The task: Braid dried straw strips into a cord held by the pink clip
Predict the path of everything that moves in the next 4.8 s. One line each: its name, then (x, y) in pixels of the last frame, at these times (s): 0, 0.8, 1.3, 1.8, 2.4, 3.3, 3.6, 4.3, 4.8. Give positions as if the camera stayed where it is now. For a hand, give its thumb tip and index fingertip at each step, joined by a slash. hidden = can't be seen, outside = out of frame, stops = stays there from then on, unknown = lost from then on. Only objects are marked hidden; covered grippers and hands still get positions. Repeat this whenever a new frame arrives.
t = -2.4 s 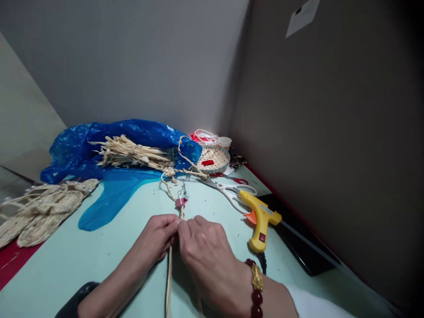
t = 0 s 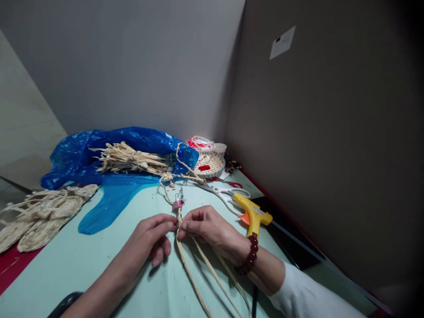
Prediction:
left hand: (176, 221)/(178, 228) (183, 232)/(173, 241) (186, 225)/(177, 239) (184, 226)/(178, 239) (182, 230)/(175, 244) (188, 248)/(190, 260) (186, 265)/(193, 264) (189, 228)/(184, 243) (187, 230)/(181, 244)
right hand: (180, 226)/(178, 238) (193, 241)/(188, 243) (182, 252)/(176, 249) (179, 225)/(182, 231) (183, 230)/(184, 234) (186, 229)/(185, 233) (180, 235)/(183, 232) (190, 235)/(187, 233) (194, 231)/(193, 238)

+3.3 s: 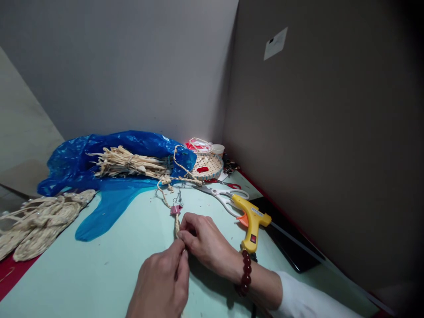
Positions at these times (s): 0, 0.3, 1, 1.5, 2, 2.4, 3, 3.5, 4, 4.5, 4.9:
left hand: (186, 252)/(188, 265) (184, 271)/(192, 268) (186, 232)/(182, 248) (185, 234)/(180, 249) (185, 240)/(180, 252) (185, 231)/(181, 247) (187, 235)/(183, 252) (182, 234)/(179, 254) (188, 264)/(192, 270) (184, 232)/(183, 239) (185, 236)/(180, 247)
right hand: (184, 234)/(183, 237) (177, 240)/(181, 236) (188, 239)/(185, 238) (192, 235)/(191, 243) (193, 251)/(189, 253) (178, 262)/(175, 264) (182, 236)/(181, 248) (184, 233)/(183, 246) (182, 239)/(190, 254) (182, 239)/(179, 254) (188, 241)/(188, 257)

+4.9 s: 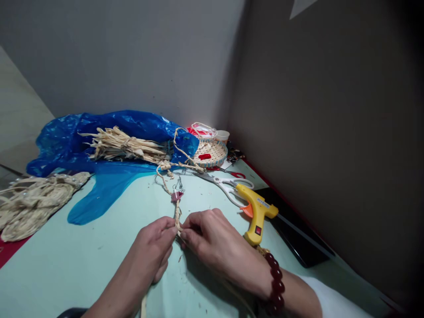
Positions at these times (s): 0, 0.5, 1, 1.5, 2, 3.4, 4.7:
right hand: (188, 230)/(188, 246) (188, 250)/(177, 250) (175, 246)/(176, 244) (180, 229)/(179, 242) (179, 227)/(181, 235) (177, 235)/(184, 234) (182, 272)/(177, 268)

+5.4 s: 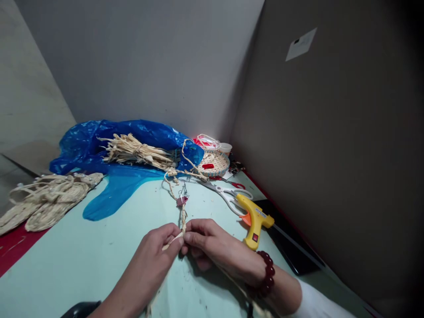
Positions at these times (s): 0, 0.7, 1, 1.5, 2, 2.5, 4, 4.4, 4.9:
left hand: (187, 233)/(182, 250) (181, 265)/(192, 266) (182, 266)/(190, 269) (192, 239)/(187, 247) (190, 238)/(181, 248) (188, 236)/(179, 251) (190, 259)/(190, 274) (194, 234)/(188, 247) (188, 243)/(176, 257)
right hand: (183, 236)/(185, 246) (190, 237)/(199, 255) (186, 242)/(187, 253) (188, 238)/(186, 242) (192, 241)/(192, 239) (185, 267)/(180, 256) (186, 242)/(191, 254) (188, 240)/(180, 255) (192, 249)/(196, 260)

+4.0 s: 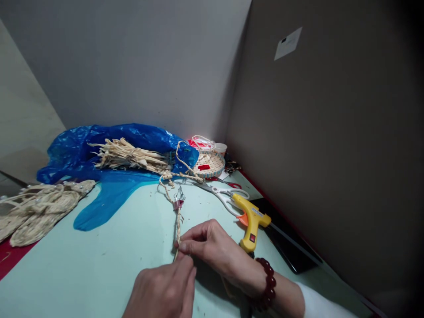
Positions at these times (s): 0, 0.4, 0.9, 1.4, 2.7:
left hand: (186, 265)/(188, 281) (189, 239)/(184, 253) (185, 248)/(172, 263) (186, 242)/(178, 257) (169, 248)/(167, 265)
right hand: (182, 248)/(187, 261) (184, 245)/(176, 261) (189, 254)/(192, 266) (178, 281)/(175, 282) (172, 195)/(179, 200)

